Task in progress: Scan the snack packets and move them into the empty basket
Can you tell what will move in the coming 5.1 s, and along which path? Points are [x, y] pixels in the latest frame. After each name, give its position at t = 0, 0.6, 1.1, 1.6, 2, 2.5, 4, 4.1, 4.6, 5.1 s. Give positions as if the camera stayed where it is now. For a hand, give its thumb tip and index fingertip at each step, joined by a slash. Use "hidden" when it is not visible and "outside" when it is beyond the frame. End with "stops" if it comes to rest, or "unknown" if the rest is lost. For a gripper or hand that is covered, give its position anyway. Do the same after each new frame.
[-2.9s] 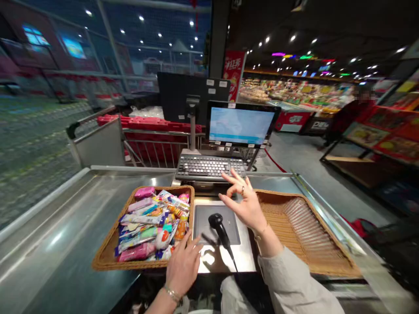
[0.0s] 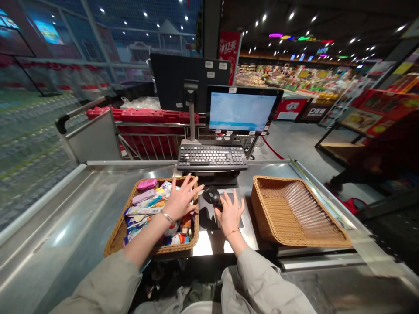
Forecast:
black handheld barcode scanner: [211, 196] [210, 198] [210, 197] [209, 194] [209, 196] [211, 197] [221, 192] [221, 192] [224, 197] [224, 200]
orange and yellow snack stick: [183, 196] [183, 196] [183, 196] [183, 196] [183, 196] [181, 202] [192, 187] [194, 186] [201, 184] [203, 183]
left hand: [196, 205]/[203, 187] [204, 203]/[214, 187] [203, 202]/[213, 185] [189, 195]/[192, 178] [175, 203]/[173, 199] [178, 197]/[175, 199] [188, 189]/[187, 186] [191, 188]/[189, 185] [198, 183]/[198, 181] [200, 181]/[200, 178]
right hand: [218, 207]/[219, 199] [215, 205]/[215, 193] [214, 203]/[213, 194] [216, 205]/[213, 197] [215, 206]/[212, 196] [219, 208]/[214, 195] [228, 202]/[226, 196] [229, 203]/[227, 197] [235, 208]/[229, 198] [236, 208]/[230, 200]

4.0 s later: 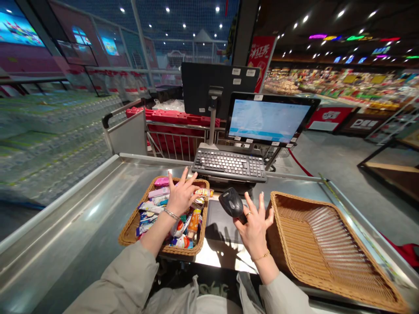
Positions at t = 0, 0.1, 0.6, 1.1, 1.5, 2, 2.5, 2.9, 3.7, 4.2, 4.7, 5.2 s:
black handheld barcode scanner: [232, 203] [233, 203] [235, 209] [235, 213] [234, 214] [235, 216] [237, 215] [237, 214] [238, 210] [241, 201] stops
orange and yellow snack stick: [204, 192] [206, 191] [213, 190] [215, 190] [215, 188] [214, 188] [214, 187] [215, 184] [214, 175] [222, 172] stops
left hand: [200, 194]/[199, 191] [202, 193]/[202, 189] [210, 189]/[210, 187] [213, 187]/[213, 185] [211, 186]/[212, 184] [210, 185]/[211, 183] [208, 184]/[210, 183] [209, 184]/[210, 181] [211, 180]/[212, 177] [221, 179]/[219, 175] [223, 178]/[220, 174] [224, 177]/[222, 174]
right hand: [239, 215]/[237, 208] [240, 216]/[238, 209] [245, 223]/[240, 212] [246, 224]/[241, 214] [246, 226]/[241, 216] [246, 228]/[241, 217] [246, 227]/[244, 219] [246, 226]/[244, 218] [245, 223]/[244, 217] [249, 217]/[247, 207] stops

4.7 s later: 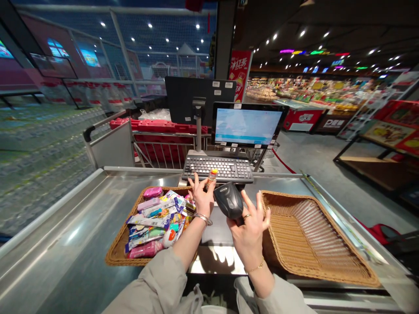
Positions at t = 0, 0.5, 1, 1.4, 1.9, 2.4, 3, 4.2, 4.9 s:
black handheld barcode scanner: [229, 201] [229, 202] [232, 204] [235, 205] [276, 213] [310, 222] [333, 233] [271, 213] [222, 216]
orange and yellow snack stick: [213, 176] [213, 176] [216, 177] [217, 176] [246, 181] [271, 199] [286, 213] hidden hidden
left hand: [212, 183]/[210, 180] [213, 182]/[211, 179] [215, 182]/[213, 178] [218, 181]/[216, 179] [243, 186]/[244, 181] [263, 198]/[268, 194] [279, 207]/[286, 207] [232, 205]/[235, 188] [172, 217]/[172, 203]
right hand: [233, 215]/[232, 207] [234, 217]/[233, 210] [237, 218]/[235, 211] [240, 219]/[240, 214] [273, 227]/[279, 220] [304, 235]/[312, 230] [328, 244]/[333, 244] [271, 225]/[274, 219] [225, 228]/[226, 221]

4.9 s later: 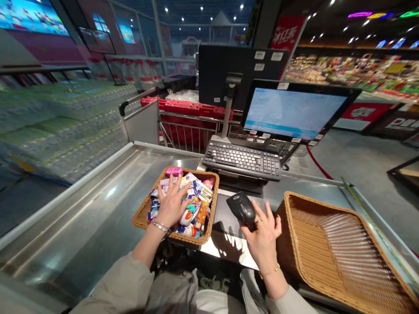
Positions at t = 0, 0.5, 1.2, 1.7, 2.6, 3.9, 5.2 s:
black handheld barcode scanner: [241, 208] [229, 209] [231, 210] [231, 210] [232, 211] [227, 211] [230, 212]
blue snack stick: [175, 190] [175, 190] [176, 189] [184, 186] [192, 197] [190, 194] [201, 191]
left hand: [190, 198]/[191, 185] [172, 200]/[171, 188] [178, 189]/[179, 189] [191, 176]/[190, 177] [179, 191]/[178, 191] [187, 191]/[186, 188] [192, 195]/[193, 191]
right hand: [244, 221]/[245, 215] [232, 220]/[233, 214] [234, 221]/[235, 214] [235, 222]/[234, 215] [236, 223]/[235, 217] [231, 223]/[231, 215] [235, 224]/[235, 216]

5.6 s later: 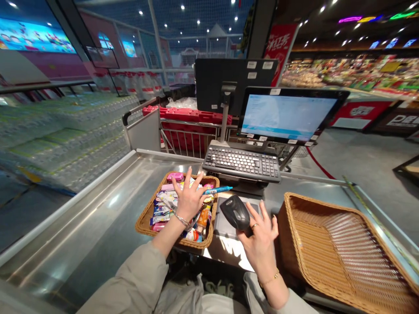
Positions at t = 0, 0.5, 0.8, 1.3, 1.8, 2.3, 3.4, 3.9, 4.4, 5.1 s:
black handheld barcode scanner: [236, 213] [246, 213] [250, 213] [251, 213] [260, 213] [291, 216] [361, 248] [377, 257] [320, 222] [245, 204]
blue snack stick: [219, 189] [235, 188] [239, 188] [239, 188] [245, 188] [259, 194] [298, 227] [312, 235] stops
left hand: [208, 195]/[209, 190] [225, 193]/[225, 188] [228, 192]/[228, 187] [229, 192]/[229, 187] [236, 192]/[236, 187] [258, 195]/[260, 190] [309, 216]/[314, 216] [315, 214]/[338, 207] [269, 203]/[275, 187] [201, 201]/[202, 187]
right hand: [242, 226]/[240, 215] [254, 228]/[252, 214] [258, 228]/[256, 216] [258, 229]/[257, 216] [265, 226]/[265, 216] [295, 231]/[296, 223] [358, 262]/[359, 258] [369, 267]/[376, 267] [314, 233]/[320, 232] [247, 216]/[248, 214]

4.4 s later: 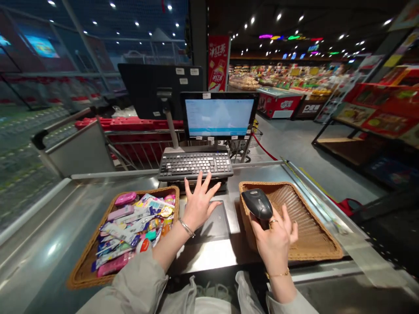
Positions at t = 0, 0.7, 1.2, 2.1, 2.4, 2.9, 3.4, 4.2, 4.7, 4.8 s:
black handheld barcode scanner: [257, 205] [199, 209] [177, 221] [166, 227] [167, 226] [173, 222] [176, 222] [179, 221] [183, 220] [184, 220]
long white snack packet with dark blue ends: [120, 233] [120, 233] [120, 233] [120, 233] [119, 235] [125, 219] [143, 209] [149, 207] [157, 204] [158, 204]
left hand: [219, 201]/[221, 184] [154, 221]/[152, 205] [125, 239]/[125, 224] [120, 241]/[124, 230] [120, 237]/[122, 229] [131, 223]/[131, 218] [147, 215]/[146, 210] [152, 212]/[153, 207] [158, 208]/[158, 204] [159, 208]/[159, 204]
right hand: [254, 217]/[260, 213] [201, 222]/[203, 218] [181, 233]/[182, 227] [172, 239]/[170, 231] [173, 237]/[171, 229] [180, 233]/[177, 224] [185, 232]/[181, 222] [189, 232]/[184, 223] [193, 231]/[188, 222] [193, 231]/[189, 223]

